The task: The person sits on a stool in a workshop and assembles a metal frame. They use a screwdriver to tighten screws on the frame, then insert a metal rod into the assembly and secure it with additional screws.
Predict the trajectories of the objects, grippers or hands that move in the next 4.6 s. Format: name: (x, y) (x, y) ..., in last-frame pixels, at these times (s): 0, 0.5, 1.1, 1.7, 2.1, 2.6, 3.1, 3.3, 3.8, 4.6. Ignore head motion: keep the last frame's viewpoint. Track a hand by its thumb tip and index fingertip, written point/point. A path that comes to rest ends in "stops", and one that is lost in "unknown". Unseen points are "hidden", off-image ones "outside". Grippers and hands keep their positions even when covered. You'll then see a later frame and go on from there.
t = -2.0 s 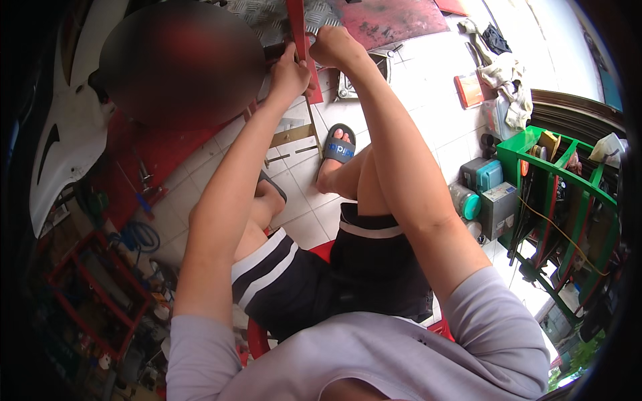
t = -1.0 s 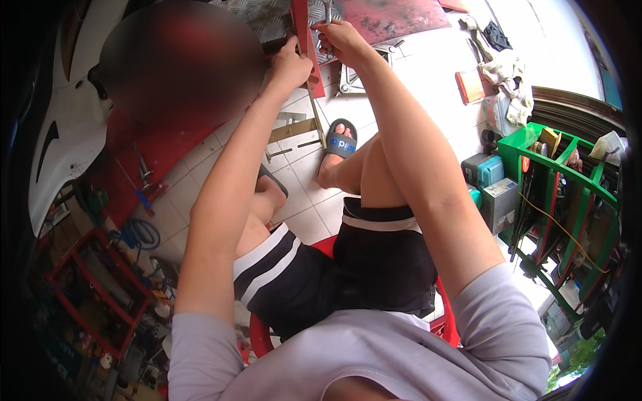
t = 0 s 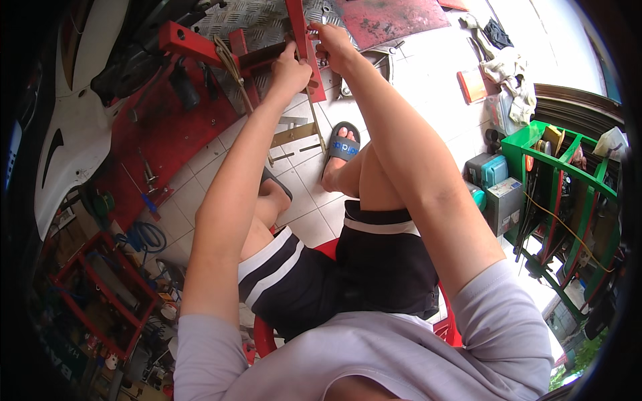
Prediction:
silver wrench: (325, 17) (323, 15) (321, 14) (325, 19) (329, 20) (329, 34) (338, 39) stops
long curved brass-colored metal arm: (314, 116) (315, 116) (314, 116) (316, 116) (318, 115) (315, 116) (308, 117) (315, 117) (323, 107) (328, 113)
left hand: (297, 59)/(300, 44) (305, 61)/(303, 50) (300, 60)/(302, 43) (302, 60)/(303, 47) (306, 62)/(303, 48) (304, 59)/(302, 40) (303, 62)/(293, 41) (305, 61)/(298, 43) (309, 60)/(314, 44) (311, 61)/(307, 43)
right hand: (310, 26)/(306, 30) (312, 20)/(305, 27) (312, 25)/(305, 28) (309, 31)/(308, 27) (309, 33)/(309, 28) (327, 44)/(326, 45) (341, 46)/(340, 42) (347, 48)/(347, 41) (355, 154)/(355, 148) (324, 170)/(324, 165)

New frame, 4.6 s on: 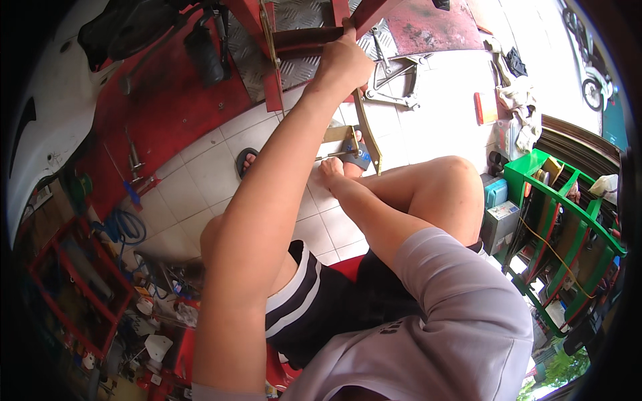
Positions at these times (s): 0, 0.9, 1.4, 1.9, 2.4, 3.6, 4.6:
long curved brass-colored metal arm: (363, 118) (353, 112) (359, 95) (371, 107) (351, 98) (356, 111) (365, 106)
left hand: (355, 57)/(349, 36) (354, 56)/(347, 33) (342, 40)/(338, 20) (332, 25)/(330, 25) (315, 25)/(314, 24) (335, 15)/(336, 11) (371, 19)/(357, 20)
right hand: (328, 173)/(328, 168) (380, 49)/(380, 50) (351, 52)/(343, 53) (345, 71)/(349, 51) (329, 73)/(333, 54) (344, 67)/(344, 50) (385, 45)/(381, 46)

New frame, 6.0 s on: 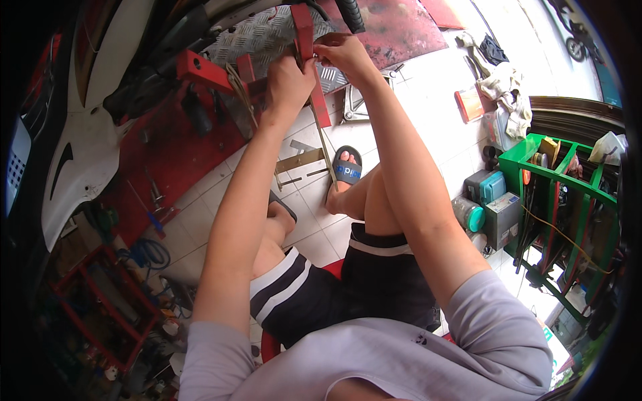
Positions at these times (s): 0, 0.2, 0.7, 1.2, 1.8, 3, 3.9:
right hand: (312, 49)/(312, 47) (314, 47)/(314, 48) (318, 52)/(315, 49) (316, 52)/(315, 49) (314, 52)/(312, 46) (327, 39)/(319, 57) (315, 49)/(314, 51)

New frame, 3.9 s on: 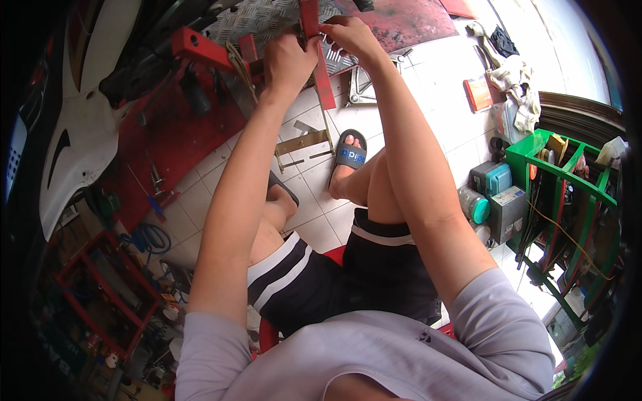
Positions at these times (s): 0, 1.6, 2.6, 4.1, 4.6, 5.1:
long curved brass-colored metal arm: (325, 118) (331, 109) (330, 110) (327, 103) (325, 98) (328, 98)
left hand: (321, 38)/(307, 36) (337, 121)/(325, 134) (340, 136)/(325, 127) (224, 128)/(222, 126) (305, 113)/(307, 111) (332, 95)/(329, 92)
right hand: (323, 27)/(322, 31) (327, 101)/(326, 108) (324, 97)/(323, 104) (320, 92)/(323, 99) (321, 93)/(321, 95) (336, 92)/(329, 98)

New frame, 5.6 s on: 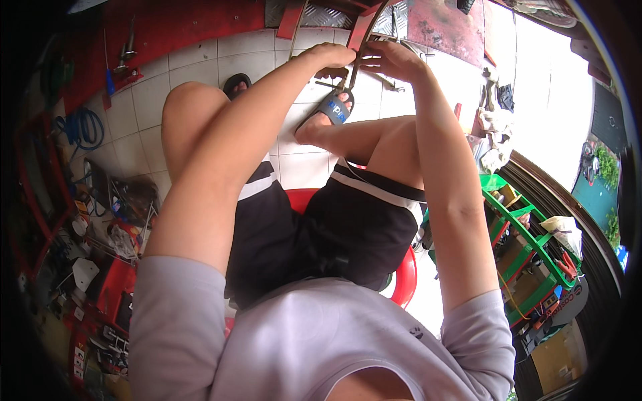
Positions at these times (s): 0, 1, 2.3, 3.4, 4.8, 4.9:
brass-colored frame with cross plate: (332, 72) (328, 80) (331, 76) (334, 79) (318, 75) (322, 76)
left hand: (349, 59)/(342, 71) (361, 82)/(345, 85) (350, 78)/(347, 80) (348, 77)/(346, 76) (185, 14)/(186, 15) (185, 25)/(186, 21)
right hand: (368, 42)/(358, 47) (378, 69)/(376, 76) (359, 87)/(358, 89) (352, 88)/(356, 94) (349, 84)/(347, 90) (350, 85)/(348, 90)

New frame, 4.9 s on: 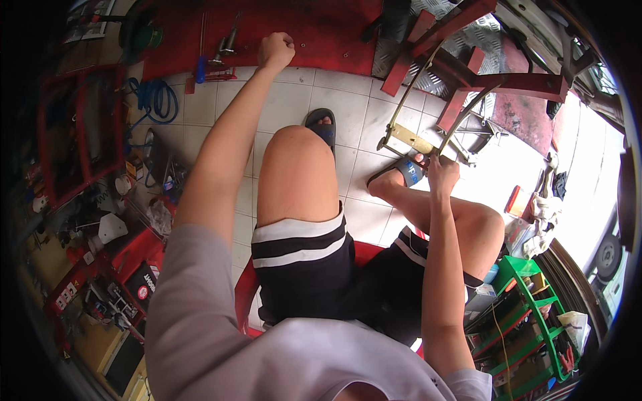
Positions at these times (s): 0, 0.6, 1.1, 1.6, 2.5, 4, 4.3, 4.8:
brass-colored frame with cross plate: (412, 139) (410, 138) (409, 134) (393, 125) stops
left hand: (294, 42)/(295, 39) (302, 41)/(304, 36) (424, 118)/(429, 114) (427, 142)/(429, 137) stops

